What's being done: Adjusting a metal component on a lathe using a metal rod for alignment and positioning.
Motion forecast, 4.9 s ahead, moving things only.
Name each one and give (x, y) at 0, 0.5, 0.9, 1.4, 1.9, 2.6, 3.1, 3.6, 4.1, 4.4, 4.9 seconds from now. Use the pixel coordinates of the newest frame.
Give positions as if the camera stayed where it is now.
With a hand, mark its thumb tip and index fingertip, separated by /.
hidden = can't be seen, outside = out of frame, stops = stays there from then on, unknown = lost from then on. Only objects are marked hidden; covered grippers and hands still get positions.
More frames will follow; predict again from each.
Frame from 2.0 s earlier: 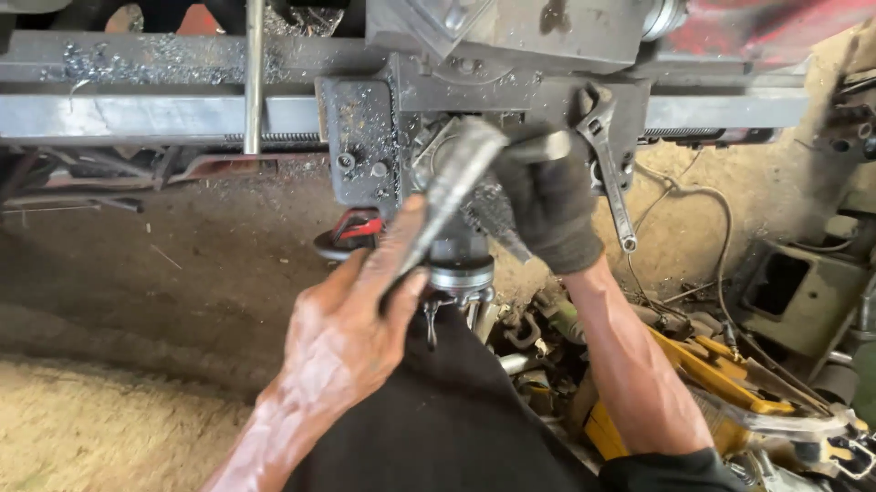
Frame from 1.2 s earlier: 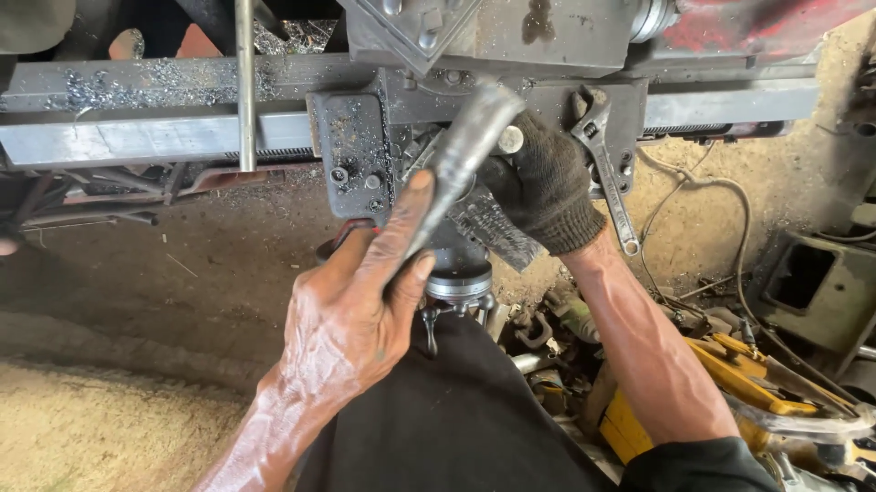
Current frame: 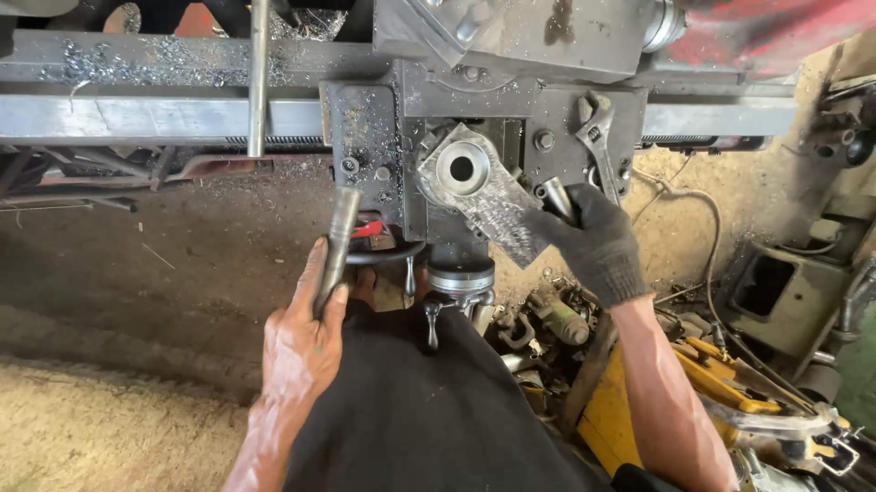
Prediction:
thick steel rod with flared end: (337, 249) (386, 133) (389, 135) (389, 135) (389, 135) (389, 135) (389, 135) (389, 135) (389, 135) (389, 135) (391, 145)
slim steel punch: (558, 202) (570, 214) (553, 262) (500, 275) (523, 257) (569, 179) (540, 201) (620, 167) (613, 127) (604, 129) (602, 162)
flat metal plate with round bore: (490, 195) (503, 198) (518, 227) (485, 217) (456, 224) (574, 366) (605, 413) (516, 272) (512, 167) (508, 169) (495, 169)
left hand: (343, 290)/(322, 241) (402, 202)/(382, 141) (417, 190)/(414, 156) (448, 200)/(439, 170) (411, 186)/(392, 124) (513, 405)/(510, 369) outside/(576, 466) (445, 264)/(443, 244) (442, 152)/(441, 127) (446, 146)/(439, 135) (405, 200)/(382, 174)
right hand: (525, 216)/(552, 214) (537, 223)/(555, 236) (514, 267)/(531, 274) (475, 269)/(499, 279) (489, 273)/(505, 263) (551, 207)/(528, 207) (541, 243)/(523, 222) (580, 181)/(583, 145) (571, 128)/(574, 115) (575, 127)/(578, 132) (602, 132)/(574, 137)

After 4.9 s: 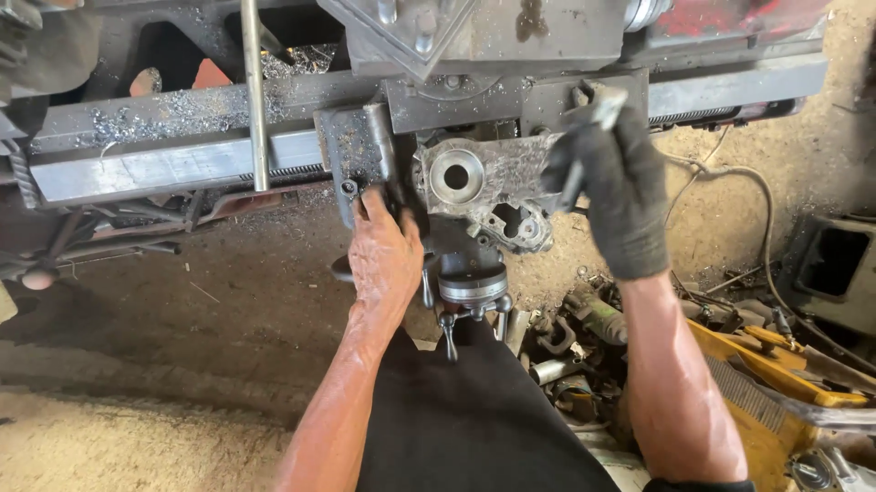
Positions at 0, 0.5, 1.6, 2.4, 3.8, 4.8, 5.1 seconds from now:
thick steel rod with flared end: (387, 161) (351, 161) (437, 174) (384, 221) (358, 205) (363, 146) (371, 156)
slim steel punch: (589, 148) (493, 130) (495, 142) (501, 140) (516, 143) (595, 135) (602, 132)
left hand: (406, 213)/(380, 190) (372, 210)/(351, 196) (421, 256)/(407, 181) (382, 281)/(363, 219) (363, 270)/(338, 206) (381, 209)/(365, 156) (381, 193)/(366, 156)
right hand: (582, 117)/(557, 127) (479, 124)/(480, 113) (469, 153)/(478, 146) (473, 146)/(474, 132) (479, 149)/(482, 138) (563, 151)/(582, 154) (571, 150)/(571, 159)

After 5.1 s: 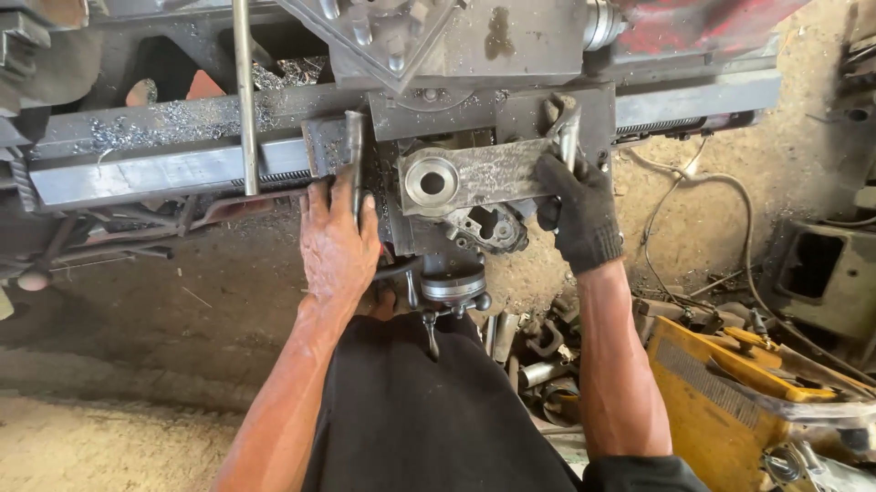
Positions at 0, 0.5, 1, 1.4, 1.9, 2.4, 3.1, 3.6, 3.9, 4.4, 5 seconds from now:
thick steel rod with flared end: (356, 164) (360, 164) (360, 164) (360, 164) (360, 164) (360, 164) (347, 172) (326, 182) (433, 234) (430, 232) (385, 231)
slim steel punch: (567, 144) (574, 176) (584, 196) (586, 202) (593, 220) (540, 221) (444, 178) (440, 204) (447, 194) (460, 177) (475, 157)
flat metal plate with round bore: (476, 175) (467, 206) (479, 227) (483, 238) (482, 247) (470, 213) (517, 225) stops
left hand: (365, 198)/(351, 164) (373, 191)/(368, 186) (363, 204)/(357, 204) (361, 218)/(364, 217) (397, 245)/(375, 200) (413, 192)/(411, 152) (360, 206)/(332, 190) (352, 226)/(326, 190) (428, 281)/(422, 222) (412, 277)/(410, 222) (392, 277)/(378, 221)
right hand: (539, 159)/(540, 168) (552, 192)/(548, 213) (566, 213)/(562, 236) (568, 219)/(562, 240) (552, 240)/(554, 241) (511, 232)/(526, 249) (413, 183)/(425, 189) (408, 209)/(408, 189) (417, 197)/(417, 176) (423, 185)/(420, 175) (463, 164)/(457, 165)

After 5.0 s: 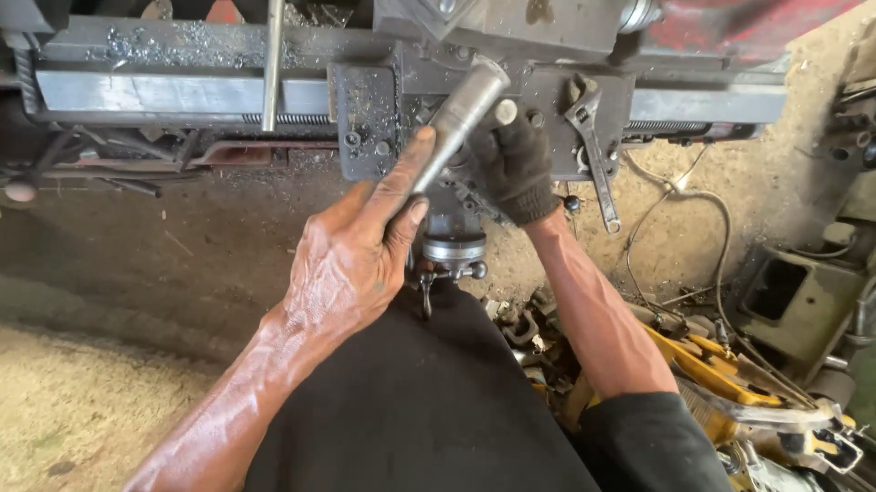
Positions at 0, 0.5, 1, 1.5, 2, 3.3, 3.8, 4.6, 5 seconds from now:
thick steel rod with flared end: (445, 137) (503, 132) (492, 151) (463, 149) (472, 127) (359, 108) (385, 107) stops
slim steel punch: (504, 113) hidden hidden hidden hidden (515, 141) (496, 165) (485, 204) (471, 220)
flat metal plate with round bore: (461, 161) (461, 161) (461, 161) (461, 161) hidden (464, 148) (445, 147) (395, 237) (377, 262)
left hand: (423, 204)/(423, 141) (467, 191)/(477, 134) (456, 203)/(478, 150) (426, 207)/(443, 154) (438, 174)/(447, 113) (362, 147)/(349, 101) (380, 160)/(363, 107) (397, 261)/(399, 181) (388, 274)/(381, 226)
right hand: (491, 118)/(484, 119) (470, 118)/(476, 116) (480, 151)/(483, 159) (454, 150)/(453, 146) (458, 132)/(468, 111) (480, 183)/(519, 138) (469, 202)/(503, 170) (483, 273)/(483, 221) (466, 288)/(460, 235)

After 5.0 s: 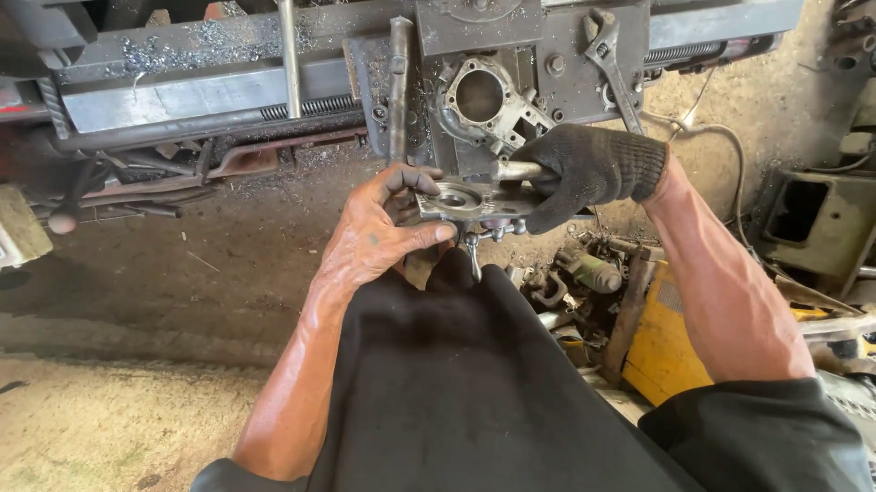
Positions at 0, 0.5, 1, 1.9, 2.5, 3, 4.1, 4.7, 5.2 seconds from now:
thick steel rod with flared end: (398, 87) (398, 87) (398, 87) (398, 87) (398, 87) (398, 87) (503, 72) (597, 32) (415, 91)
slim steel punch: (520, 171) (527, 174) (531, 186) (527, 154) (529, 130) (544, 105) hidden (498, 91) (541, 52)
flat metal plate with round bore: (475, 202) (480, 204) (487, 216) (501, 153) (507, 108) (508, 109) (579, 113) stops
left hand: (455, 233)/(437, 189) (457, 231)/(441, 194) (457, 230)/(447, 193) (447, 135)/(441, 122) (462, 91)/(454, 92) (464, 104)/(452, 98) (481, 141)/(460, 64) (505, 158)/(507, 89) (413, 171)/(383, 103)
right hand: (528, 237)/(508, 190) (541, 236)/(519, 197) (539, 254)/(523, 219) (523, 195)/(537, 149) (522, 152)/(537, 122) (525, 144)/(547, 95) (483, 109)/(489, 106) (493, 116)/(503, 117) (521, 62)/(512, 62)

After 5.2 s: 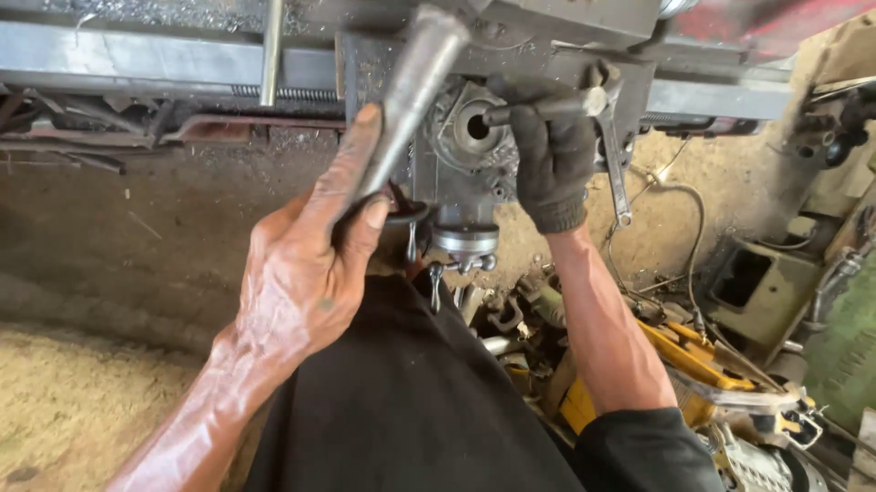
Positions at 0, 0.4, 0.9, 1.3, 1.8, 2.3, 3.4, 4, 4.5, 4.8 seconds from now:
thick steel rod with flared end: (404, 116) (427, 140) (495, 124) (484, 127) (563, 112) (543, 133) (464, 97) (398, 93) (392, 102) (392, 107)
slim steel punch: (545, 108) (518, 108) hidden hidden hidden (535, 141) (516, 74) (582, 97) (598, 99) (598, 99)
flat metal plate with round bore: (495, 141) (495, 141) (495, 141) (495, 141) (495, 141) (495, 141) (495, 141) (495, 141) (528, 147) (523, 142)
left hand: (382, 213)/(360, 134) (396, 221)/(394, 146) (463, 198)/(476, 127) (463, 180)/(484, 108) (519, 166)/(566, 93) (508, 193)/(546, 123) (438, 165)/(453, 89) (403, 154)/(400, 94) (388, 147)/(369, 114) (389, 156)/(391, 146)
right hand: (523, 113)/(513, 110) (483, 119)/(477, 108) (473, 114)/(473, 105) (476, 118)/(490, 94) (496, 107)/(504, 102) (498, 140)/(508, 122) (535, 81)/(507, 76) (567, 119)/(580, 112) (498, 206)/(539, 123) (540, 195)/(547, 145)

